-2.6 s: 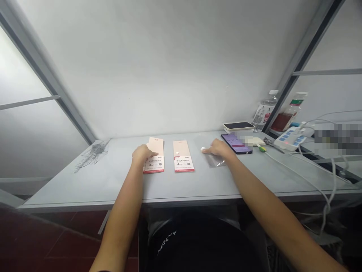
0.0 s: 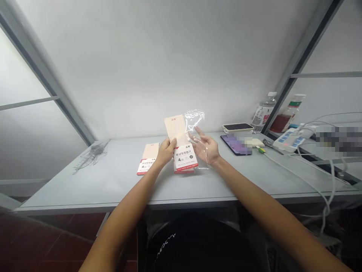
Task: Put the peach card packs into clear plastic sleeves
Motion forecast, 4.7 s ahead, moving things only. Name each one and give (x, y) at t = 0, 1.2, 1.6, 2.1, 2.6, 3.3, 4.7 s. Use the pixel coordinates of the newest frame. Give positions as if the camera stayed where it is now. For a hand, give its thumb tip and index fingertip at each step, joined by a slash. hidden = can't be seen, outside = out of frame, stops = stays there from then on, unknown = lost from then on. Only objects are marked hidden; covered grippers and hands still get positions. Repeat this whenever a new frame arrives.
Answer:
peach card pack: (180, 142) (187, 145) (189, 141) (188, 135) (179, 130) (178, 128) (181, 141)
clear plastic sleeve: (197, 139) (191, 147) (190, 142) (195, 138) (202, 134) (199, 138) (194, 140)
left hand: (176, 139)/(175, 145) (183, 145)/(181, 149) (185, 146)/(176, 137) (183, 143)/(180, 147) (175, 137)/(174, 138) (173, 135)/(173, 136) (176, 136)/(177, 144)
right hand: (200, 136)/(194, 127) (194, 136)/(187, 139) (192, 137)/(188, 141) (195, 134)/(190, 138) (202, 131)/(195, 134) (200, 132)/(193, 135) (194, 137)/(189, 132)

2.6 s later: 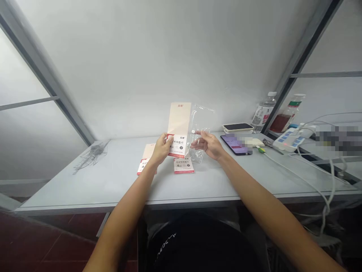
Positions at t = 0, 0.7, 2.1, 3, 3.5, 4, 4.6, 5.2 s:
peach card pack: (179, 130) (177, 127) (180, 141) (189, 143) (189, 142) (187, 144) (186, 146) (185, 148)
clear plastic sleeve: (201, 134) (199, 138) (194, 140) (189, 143) (189, 143) (187, 144) (187, 146) (185, 148)
left hand: (174, 137)/(174, 138) (173, 135)/(173, 136) (176, 136)/(177, 144) (178, 138)/(180, 142) (175, 135)/(186, 142) (182, 140)/(185, 144) (182, 142)/(181, 149) (183, 143)/(181, 149)
right hand: (201, 130)/(194, 133) (199, 132)/(193, 135) (193, 137)/(188, 131) (191, 140)/(188, 140) (192, 139)/(189, 140) (188, 141)/(186, 141) (186, 144)/(184, 144) (184, 146)/(182, 147)

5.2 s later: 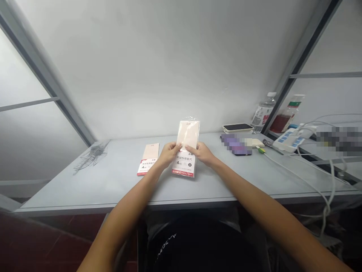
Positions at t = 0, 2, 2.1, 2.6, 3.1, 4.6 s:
peach card pack: (149, 159) (195, 152) (192, 149) (196, 155) (198, 155) (173, 135)
clear plastic sleeve: hidden (197, 126) (199, 130) (203, 125) hidden (193, 138)
left hand: (184, 144)/(182, 150) (198, 154)/(196, 158) (195, 149)/(193, 154) (197, 152)/(195, 156) (199, 153)/(198, 154) (179, 138)/(170, 132)
right hand: (185, 147)/(183, 147) (200, 140)/(202, 146) (200, 137)/(201, 145) (200, 141)/(200, 142) unknown

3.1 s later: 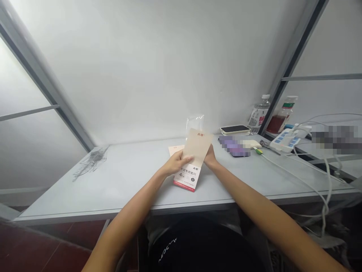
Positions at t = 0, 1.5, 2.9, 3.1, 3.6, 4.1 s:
peach card pack: (193, 159) (169, 141) (172, 135) stops
left hand: (194, 157)/(194, 158) (175, 143)/(167, 137) (175, 145)/(176, 147) (175, 146)/(176, 148) (173, 142)/(172, 146) (173, 144)/(173, 147)

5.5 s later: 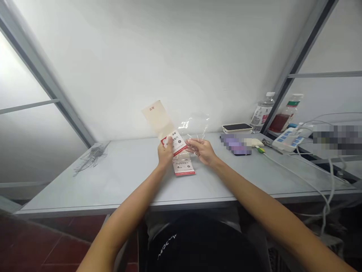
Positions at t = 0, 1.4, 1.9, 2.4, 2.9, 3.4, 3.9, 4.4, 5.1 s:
peach card pack: (165, 129) (182, 145) (182, 152) (190, 147) (188, 144) (190, 143) (189, 141) (187, 144) (186, 147)
clear plastic sleeve: (195, 138) (197, 143) (193, 149) (193, 148) (186, 145) (188, 143) (189, 141) (187, 144) (186, 147)
left hand: (172, 137)/(174, 140) (183, 142)/(184, 146) (183, 143)/(182, 151) (184, 146)/(185, 140) (182, 142)/(178, 147) (184, 145)/(184, 149) (177, 137)/(183, 145) (181, 139)/(178, 150) (181, 141)/(179, 151)
right hand: (189, 141)/(189, 141) (189, 143)/(190, 137) (186, 149)/(185, 143) (192, 143)/(191, 138) (187, 147)/(185, 146) (189, 147)/(187, 144) (188, 146)/(185, 144) (186, 150)/(184, 148) (184, 152)/(183, 151)

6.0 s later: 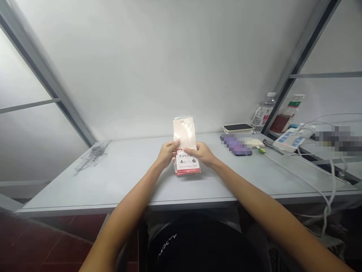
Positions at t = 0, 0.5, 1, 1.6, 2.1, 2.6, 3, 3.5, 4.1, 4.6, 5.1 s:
peach card pack: (186, 146) (186, 146) (185, 147) (183, 158) (183, 158) (182, 154) (186, 151) (187, 153) (190, 153) stops
clear plastic sleeve: (186, 146) (186, 146) (185, 147) (183, 158) (183, 158) (182, 154) (186, 151) (187, 153) (190, 153) stops
left hand: (180, 140)/(180, 148) (182, 142)/(183, 146) (184, 144)/(180, 149) (178, 153)/(170, 159) (182, 157)/(174, 161) (176, 151)/(172, 157) (181, 148)/(176, 156) (183, 147)/(180, 154) (183, 145)/(181, 154) (185, 145)/(181, 153) (189, 152)/(182, 154)
right hand: (185, 151)/(182, 149) (185, 152)/(183, 151) (184, 152)/(183, 152) (185, 154)/(190, 156) (186, 155)/(190, 160) (186, 149)/(190, 155) (185, 148)/(190, 153) (184, 148)/(183, 152) (185, 147)/(184, 151) (186, 148)/(186, 152) (187, 148)/(185, 149)

